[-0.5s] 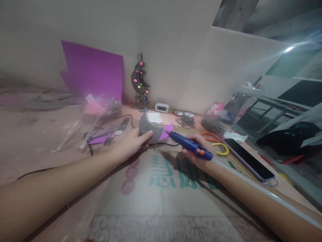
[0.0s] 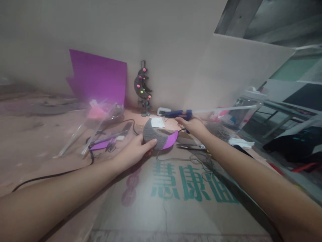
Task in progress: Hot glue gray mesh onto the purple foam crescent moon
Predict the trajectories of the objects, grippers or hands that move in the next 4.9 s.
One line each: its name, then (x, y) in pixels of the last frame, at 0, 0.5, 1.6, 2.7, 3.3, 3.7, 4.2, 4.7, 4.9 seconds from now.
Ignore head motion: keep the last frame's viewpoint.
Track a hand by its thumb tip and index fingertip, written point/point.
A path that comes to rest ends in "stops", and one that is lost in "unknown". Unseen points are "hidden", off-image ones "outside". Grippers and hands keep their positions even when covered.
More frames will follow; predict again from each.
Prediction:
purple crescent wrapped in gray yarn: (157, 138) (156, 137) (157, 139) (162, 150) (163, 149) (164, 149) (164, 150) (164, 150) (163, 147)
blue hot glue gun: (178, 114) (169, 119) stops
left hand: (159, 141)/(153, 147) (157, 139)/(154, 144) (158, 144)/(158, 142) (162, 159)/(163, 147) (162, 159)/(161, 148) (157, 158)/(157, 152) (153, 158)/(156, 152) (155, 157)/(156, 151) (154, 151)/(155, 147)
right hand: (176, 120)/(178, 122) (175, 122)/(174, 121) (177, 149)/(172, 148) (183, 149)/(183, 151) (181, 152)/(180, 155) (178, 153)/(180, 158) (176, 147)/(177, 150) (174, 148)/(174, 151) (181, 141)/(179, 139)

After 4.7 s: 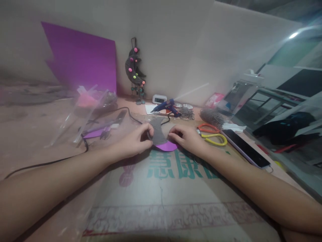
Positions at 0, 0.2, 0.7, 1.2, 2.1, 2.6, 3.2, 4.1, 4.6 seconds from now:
purple crescent wrapped in gray yarn: (159, 136) (158, 132) (156, 126) (156, 127) (156, 127) (156, 126) (157, 129) (154, 134) (153, 124)
left hand: (150, 142)/(151, 137) (150, 137)/(150, 132) (152, 137)/(151, 127) (155, 136)/(155, 126) (154, 137)/(156, 130) (153, 136)/(157, 131) (153, 138)/(157, 128) (151, 129)/(154, 120) (152, 123)/(152, 122)
right hand: (170, 134)/(170, 136) (176, 126)/(174, 124) (167, 136)/(169, 141) (170, 131)/(173, 137) (170, 130)/(174, 138) (170, 130)/(174, 138) (170, 130)/(174, 138) (168, 135)/(169, 140) (174, 127)/(172, 130)

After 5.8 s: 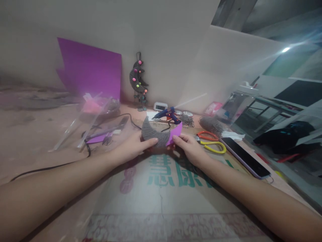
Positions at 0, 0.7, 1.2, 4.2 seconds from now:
right hand: (171, 137)/(168, 144) (167, 144)/(169, 150) (169, 143)/(166, 145) (214, 140)/(211, 142)

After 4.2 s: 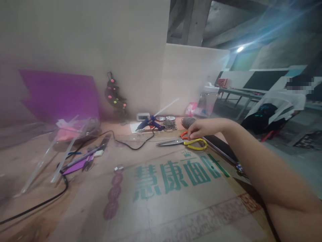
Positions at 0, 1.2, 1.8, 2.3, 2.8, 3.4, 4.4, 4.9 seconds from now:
purple crescent wrapped in gray yarn: hidden hidden hidden (131, 146) (135, 149) (138, 151) (138, 152) (138, 154)
loose gray yarn strand: (189, 145) hidden (154, 203) stops

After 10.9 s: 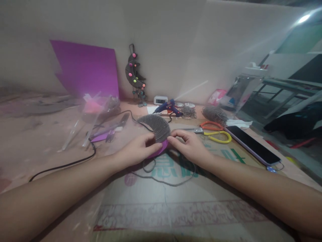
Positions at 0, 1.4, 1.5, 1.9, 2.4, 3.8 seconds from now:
purple crescent wrapped in gray yarn: (160, 129) (165, 127) (166, 128) (164, 128) (164, 128) (169, 125)
left hand: (163, 145)/(164, 147) (162, 141)/(163, 142) (161, 141)/(162, 142) (158, 143)/(162, 141) (162, 142)/(163, 145) (160, 137)/(156, 139)
right hand: (169, 139)/(169, 145) (166, 142)/(163, 144) (166, 143)/(161, 145) (166, 144)/(163, 147) (167, 143)/(161, 144) (170, 137)/(165, 138)

